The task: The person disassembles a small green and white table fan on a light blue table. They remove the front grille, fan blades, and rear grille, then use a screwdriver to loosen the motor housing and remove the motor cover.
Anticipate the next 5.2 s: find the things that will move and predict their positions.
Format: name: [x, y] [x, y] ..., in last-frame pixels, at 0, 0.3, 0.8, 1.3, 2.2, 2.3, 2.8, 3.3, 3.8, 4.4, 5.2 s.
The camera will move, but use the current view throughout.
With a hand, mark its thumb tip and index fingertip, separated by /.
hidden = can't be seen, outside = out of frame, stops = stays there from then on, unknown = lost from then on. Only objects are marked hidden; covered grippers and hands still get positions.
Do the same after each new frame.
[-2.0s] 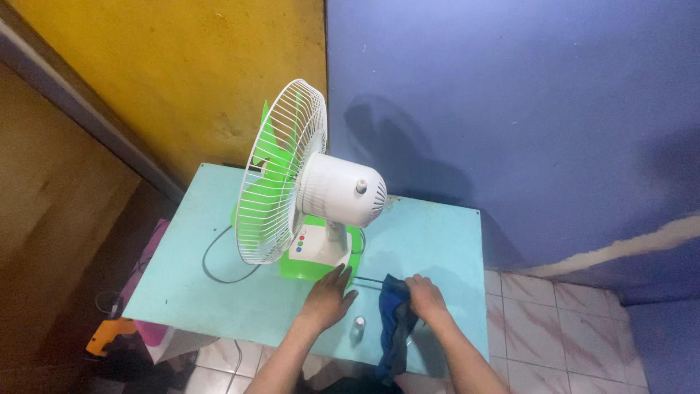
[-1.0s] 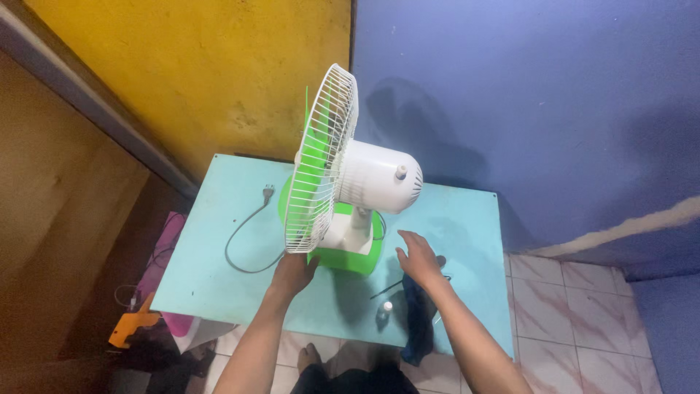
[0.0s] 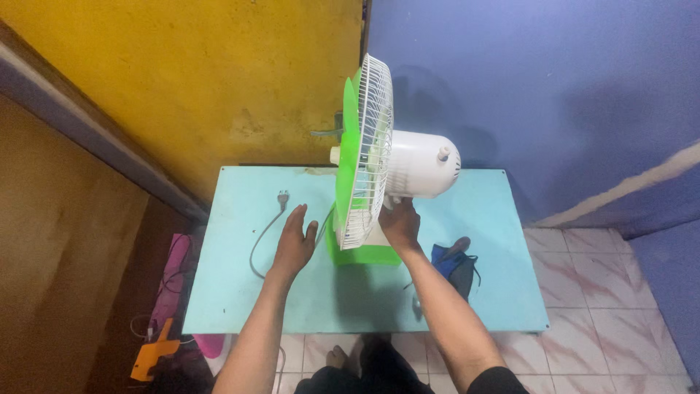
green fan blade: [349, 155] [353, 166] [363, 195] [370, 197] [373, 199] [374, 198] [370, 191] [374, 186] stops
white blade cap: [335, 155] [339, 166] [357, 203] [368, 211] [373, 211] [376, 210] [371, 202] stops
left hand: [314, 222]/[304, 205] [306, 216]/[294, 197] [290, 198]/[278, 182] [282, 204]/[288, 193] [284, 206]/[288, 192] [285, 209]/[286, 195] [323, 230]/[312, 208] [362, 201]/[356, 173] [358, 193]/[355, 185] [356, 190]/[356, 182] [358, 222]/[348, 205]
right hand: [379, 206]/[390, 189] [382, 207]/[391, 195] [396, 180]/[389, 167] [379, 167]/[371, 156] [418, 186]/[411, 178] [437, 197]/[436, 191] [386, 234]/[396, 224] [364, 210]/[384, 214] [367, 209]/[382, 214] [367, 207]/[380, 214] [385, 226]/[393, 210]

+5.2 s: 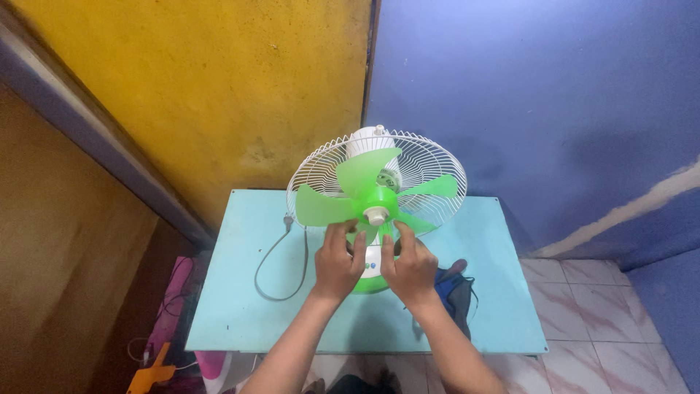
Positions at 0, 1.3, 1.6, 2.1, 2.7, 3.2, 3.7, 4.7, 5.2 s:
white blade cap: [376, 216] hidden hidden [378, 318] [362, 301] [288, 274] [238, 245] [249, 215] [244, 223]
left hand: [364, 233]/[355, 218] [362, 334]/[357, 300] [361, 340]/[354, 310] [373, 334]/[363, 305] [365, 317]/[356, 290] [287, 282]/[279, 269] [232, 246]/[235, 244] [248, 227]/[245, 212] [255, 273]/[255, 272]
right hand: [388, 237]/[396, 223] [372, 323]/[361, 302] [363, 320]/[362, 303] [380, 321]/[377, 300] [366, 315]/[363, 289] [293, 284]/[302, 266] [239, 253]/[238, 239] [253, 217]/[248, 209] [277, 251]/[280, 242]

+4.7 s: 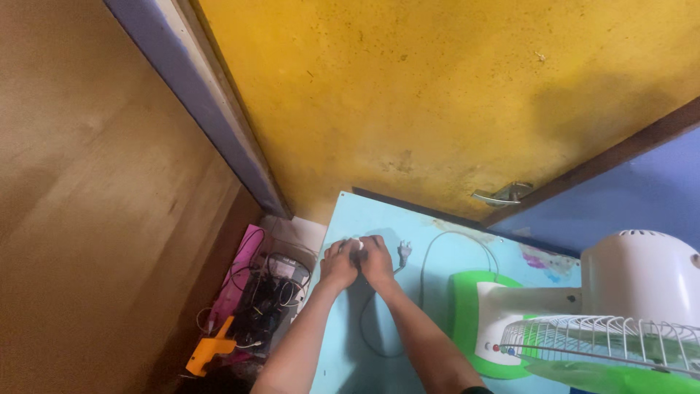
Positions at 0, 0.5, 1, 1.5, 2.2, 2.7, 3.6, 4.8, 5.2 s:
green fan blade: [640, 378] [640, 378] [640, 378] [640, 378] [640, 378] [640, 378] [636, 378] outside [410, 393]
gray power cord with plug: [382, 353] [367, 356] [399, 295] [405, 238] [487, 263] stops
left hand: [354, 260]/[352, 239] [349, 315]/[347, 311] [371, 218]/[369, 221] [362, 204]/[357, 194] [399, 296]/[398, 288] outside/[554, 381] outside/[651, 385] outside outside/[381, 384]
right hand: [363, 251]/[360, 240] [385, 302]/[391, 292] [390, 300]/[394, 291] [401, 233]/[404, 226] [407, 320]/[408, 310] outside outside/[677, 386] outside outside

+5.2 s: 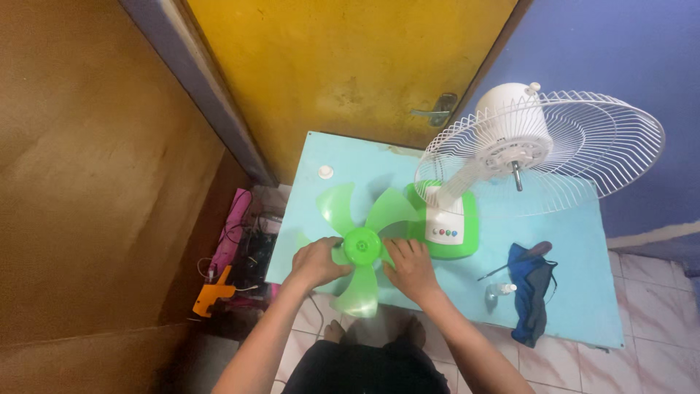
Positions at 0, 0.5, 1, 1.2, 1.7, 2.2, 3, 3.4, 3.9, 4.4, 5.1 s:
green fan blade: [362, 246] [342, 227] [337, 212] stops
left hand: [349, 270]/[339, 240] [317, 245]/[318, 222] [310, 211]/[318, 203] [312, 208]/[321, 197] [316, 217]/[321, 196] [374, 239]/[375, 213] [411, 164]/[413, 136] [411, 162]/[416, 135] [410, 163]/[416, 136] [411, 163]/[416, 136] [408, 167]/[410, 141]
right hand: [386, 265]/[385, 239] [363, 249]/[363, 225] [342, 237]/[355, 219] [338, 236]/[353, 220] [346, 244]/[366, 223] [421, 244]/[451, 225] [494, 165]/[521, 149] [499, 166]/[519, 150] [499, 167]/[514, 150] [512, 175]/[504, 157] [495, 168]/[510, 154]

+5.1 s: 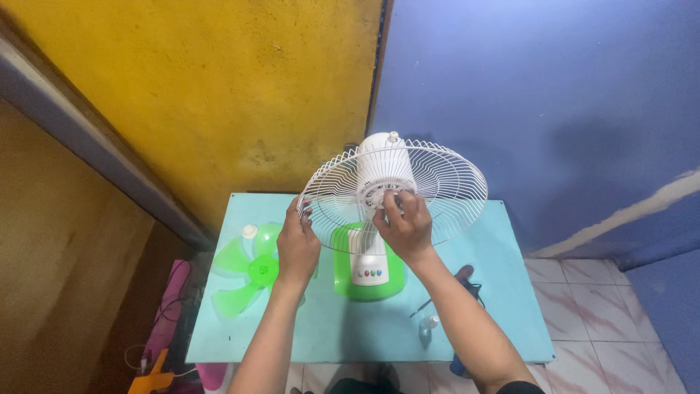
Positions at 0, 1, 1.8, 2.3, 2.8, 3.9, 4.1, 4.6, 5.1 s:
left hand: [304, 218]/[301, 194] [377, 221]/[377, 207] [303, 222]/[301, 199] [305, 221]/[303, 199] [305, 222]/[304, 200] [305, 220]/[303, 199] [305, 220]/[303, 199] [305, 220]/[303, 199] [307, 221]/[297, 198]
right hand: [382, 208]/[386, 194] [403, 207]/[408, 196] [378, 218]/[390, 194] [377, 206]/[394, 190] [382, 207]/[390, 188] [383, 208]/[388, 189] [386, 204]/[389, 187] [386, 208]/[385, 190] [386, 209]/[383, 190]

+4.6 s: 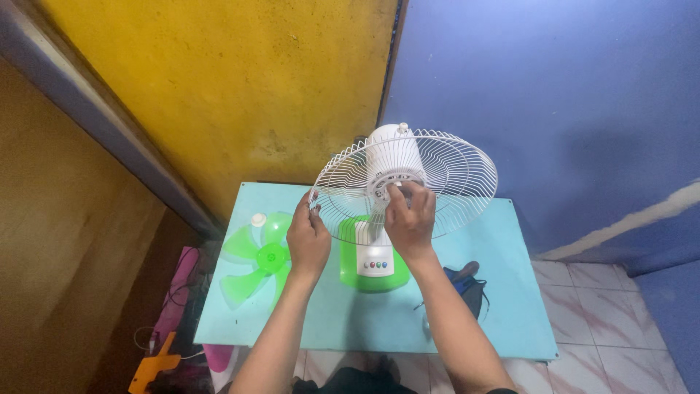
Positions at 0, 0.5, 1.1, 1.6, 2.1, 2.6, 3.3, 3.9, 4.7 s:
left hand: [314, 211]/[312, 190] [316, 212]/[307, 189] [386, 204]/[388, 185] [387, 208]/[389, 188] [390, 209]/[393, 186] [387, 208]/[389, 183] [387, 211]/[382, 191] [389, 212]/[381, 189] [387, 202]/[383, 188]
right hand: [394, 202]/[394, 184] [394, 204]/[393, 184] [399, 204]/[411, 186] [406, 202]/[410, 184] [411, 203]/[410, 188] stops

